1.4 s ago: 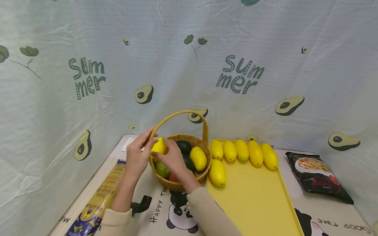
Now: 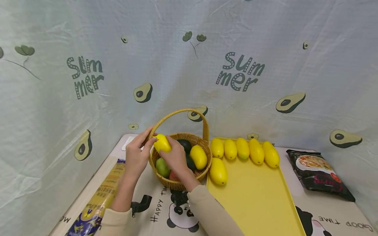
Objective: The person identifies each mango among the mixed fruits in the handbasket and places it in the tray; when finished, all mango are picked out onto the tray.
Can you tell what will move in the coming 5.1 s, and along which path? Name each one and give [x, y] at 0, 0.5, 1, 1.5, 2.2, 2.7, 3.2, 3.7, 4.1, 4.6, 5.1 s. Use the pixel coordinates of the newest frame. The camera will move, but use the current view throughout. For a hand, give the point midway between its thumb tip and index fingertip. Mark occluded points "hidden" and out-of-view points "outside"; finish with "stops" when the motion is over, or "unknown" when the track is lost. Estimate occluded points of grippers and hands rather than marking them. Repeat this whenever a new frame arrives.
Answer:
yellow mango: [162, 144] [174, 145] [196, 149] [222, 155] [237, 173] stops
right hand: [162, 142] [174, 143] [195, 146] [220, 155] [236, 169] [237, 170] [230, 160] [201, 153] [189, 155] stops

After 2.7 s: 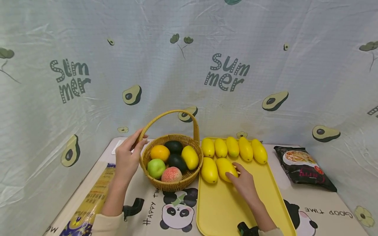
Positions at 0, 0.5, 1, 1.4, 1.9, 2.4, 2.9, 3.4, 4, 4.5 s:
yellow mango: [190, 157] [190, 157] [190, 157] [187, 156] [187, 158] [186, 156] [186, 154] [185, 153] [194, 151] [213, 154]
right hand: [228, 168] [221, 158] [192, 153] [180, 155] [183, 158] [182, 157] [181, 155] [182, 154] [193, 150] [214, 154]

